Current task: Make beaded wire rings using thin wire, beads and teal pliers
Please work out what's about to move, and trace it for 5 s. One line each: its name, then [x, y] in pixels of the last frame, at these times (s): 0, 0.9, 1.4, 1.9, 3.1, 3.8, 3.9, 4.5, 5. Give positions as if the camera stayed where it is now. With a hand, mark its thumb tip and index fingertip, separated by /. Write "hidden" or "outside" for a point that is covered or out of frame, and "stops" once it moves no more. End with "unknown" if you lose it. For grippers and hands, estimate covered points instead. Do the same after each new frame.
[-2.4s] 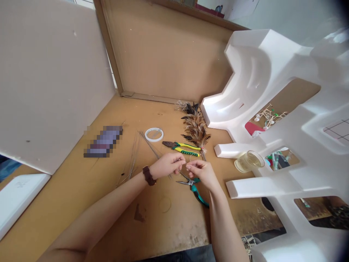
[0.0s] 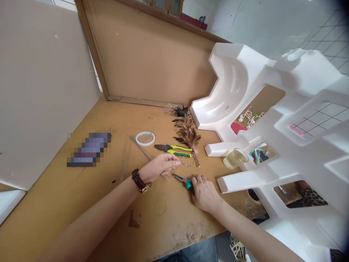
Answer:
teal needle-nose pliers: [189, 185] [208, 171] [207, 171] [212, 176] [205, 175] [204, 176] [204, 176] [204, 175] [206, 179]
thin wire with beads: [172, 170] [170, 176] [170, 177] [183, 174] [177, 176] stops
left hand: [182, 162]/[179, 165] [182, 166]/[179, 169] [183, 168]/[179, 170] [186, 170]/[183, 173] [183, 167]/[175, 174] [183, 168]/[174, 173] [184, 168]/[174, 173] [183, 168]/[174, 174] [178, 165]/[174, 172]
right hand: [195, 194]/[194, 185] [213, 170]/[208, 162] [214, 171]/[207, 164] [223, 181]/[217, 178] [215, 173]/[204, 165] [214, 175]/[203, 166] [214, 175]/[203, 166] [214, 174]/[203, 167] [211, 187]/[205, 176]

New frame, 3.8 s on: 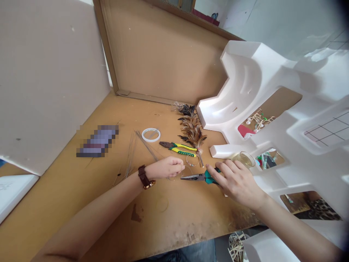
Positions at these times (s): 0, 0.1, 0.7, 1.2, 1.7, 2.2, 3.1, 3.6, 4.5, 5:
teal needle-nose pliers: [209, 177] [209, 177] [209, 177] [210, 180] [198, 187] stops
thin wire with beads: [181, 176] [181, 176] [181, 176] [180, 175] [175, 172] [178, 172] [179, 167] [184, 163] [182, 168] [182, 171]
left hand: [188, 167]/[178, 172] [188, 167]/[178, 172] [187, 168]/[179, 172] [183, 164]/[178, 170] [180, 160]/[176, 165] [181, 164]/[178, 168] [175, 154]/[174, 155] [180, 153]/[177, 152] [180, 153]/[180, 159] [181, 154]/[180, 162]
right hand: [219, 177]/[208, 167] [219, 177]/[208, 167] [219, 177]/[208, 168] [215, 189]/[209, 177] [197, 193]/[199, 184] [189, 163]/[183, 162] [192, 158]/[190, 160] [195, 157]/[191, 157] [190, 160]/[188, 160] [191, 162]/[187, 160]

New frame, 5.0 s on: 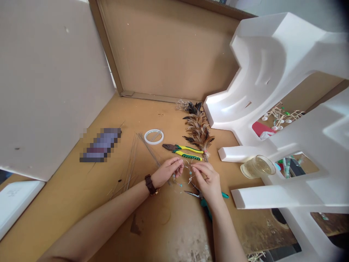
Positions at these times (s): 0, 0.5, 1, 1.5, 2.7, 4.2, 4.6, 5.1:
left hand: [184, 160]/[183, 168] [186, 164]/[183, 172] [188, 169]/[184, 175] [186, 167]/[184, 173] [189, 178]/[194, 173] [185, 164]/[182, 165] [188, 169]/[189, 172] [187, 172]/[188, 176]
right hand: [195, 170]/[190, 168] [196, 172]/[189, 167] [201, 167]/[198, 163] [198, 172]/[190, 169] [193, 176]/[187, 175] [195, 170]/[196, 171] [196, 173]/[194, 172] [194, 175]/[190, 174]

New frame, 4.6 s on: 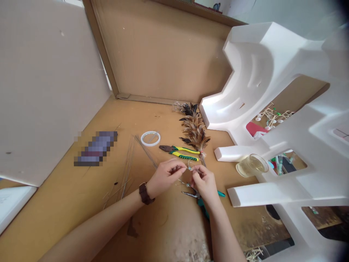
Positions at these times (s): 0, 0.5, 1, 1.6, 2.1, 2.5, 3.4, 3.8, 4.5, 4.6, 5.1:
teal needle-nose pliers: [201, 201] [201, 201] [201, 201] [201, 201] [201, 201] [201, 201] [201, 201] [201, 201] [204, 197] [211, 197] [215, 203]
thin wire with beads: [186, 176] [186, 177] [186, 179] [185, 179] [186, 178] [184, 178] [182, 184] [181, 191] [173, 204] [171, 201] [171, 199]
left hand: [184, 169]/[186, 171] [184, 172]/[185, 175] [184, 170]/[183, 174] [180, 167]/[182, 174] [183, 168]/[180, 172] [183, 172]/[180, 174] [183, 163]/[184, 168] [184, 166]/[182, 172] [183, 172]/[181, 178] stops
right hand: [193, 173]/[191, 171] [191, 175]/[186, 174] [191, 175]/[186, 175] [191, 175]/[187, 174] [191, 174]/[188, 173] [190, 174]/[186, 175] [189, 176]/[186, 179] [194, 181]/[191, 179] [210, 211]/[205, 194] [217, 210]/[210, 197] [226, 217]/[212, 200]

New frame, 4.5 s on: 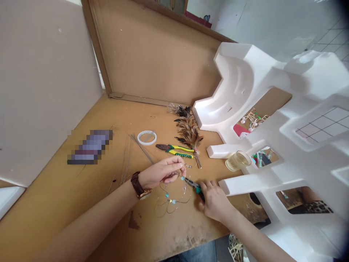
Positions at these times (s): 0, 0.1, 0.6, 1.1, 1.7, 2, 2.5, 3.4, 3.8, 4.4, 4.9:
teal needle-nose pliers: [198, 189] [205, 188] [210, 190] [216, 187] [209, 187] [209, 188] [216, 190] [210, 197] [211, 201] [210, 206] [211, 203]
thin wire with beads: [176, 191] [174, 189] [174, 187] [173, 182] [175, 183] [175, 183] [174, 185] [174, 192] [175, 191] [177, 191] [177, 187]
left hand: [183, 164]/[181, 169] [182, 162]/[180, 168] [183, 165]/[181, 170] [181, 164]/[180, 170] [182, 167]/[181, 172] [182, 168]/[182, 173] [182, 163]/[180, 170] [185, 168]/[181, 173] [185, 167]/[182, 172] [186, 170]/[185, 176] [183, 163]/[180, 168]
right hand: [204, 200]/[199, 186] [210, 198]/[204, 188] [218, 201]/[207, 188] [221, 197]/[213, 182] [217, 195]/[210, 181] [217, 195]/[210, 182] [223, 198]/[215, 183] [221, 210]/[208, 194] [220, 214]/[208, 198] [221, 220]/[214, 218] [218, 218]/[212, 215]

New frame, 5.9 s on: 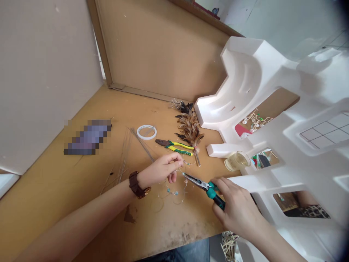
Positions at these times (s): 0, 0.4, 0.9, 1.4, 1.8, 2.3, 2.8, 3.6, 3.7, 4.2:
teal needle-nose pliers: [211, 190] [208, 185] [215, 173] [207, 171] [216, 173] [212, 184] [209, 183] [206, 183] stops
thin wire with beads: [177, 185] [176, 185] [178, 192] [181, 188] [188, 186] [182, 179] stops
left hand: [186, 162]/[180, 167] [187, 167]/[184, 172] [188, 171]/[188, 173] [189, 170]/[186, 171] [191, 170]/[190, 178] [183, 161]/[182, 170] [184, 163]/[184, 170] [183, 162]/[180, 172] stops
right hand: [220, 201]/[210, 187] [216, 193]/[210, 182] [215, 189]/[205, 178] [209, 186]/[196, 174] [215, 188]/[202, 173] [218, 193]/[210, 176] [214, 191]/[210, 176] [209, 189]/[209, 177] stops

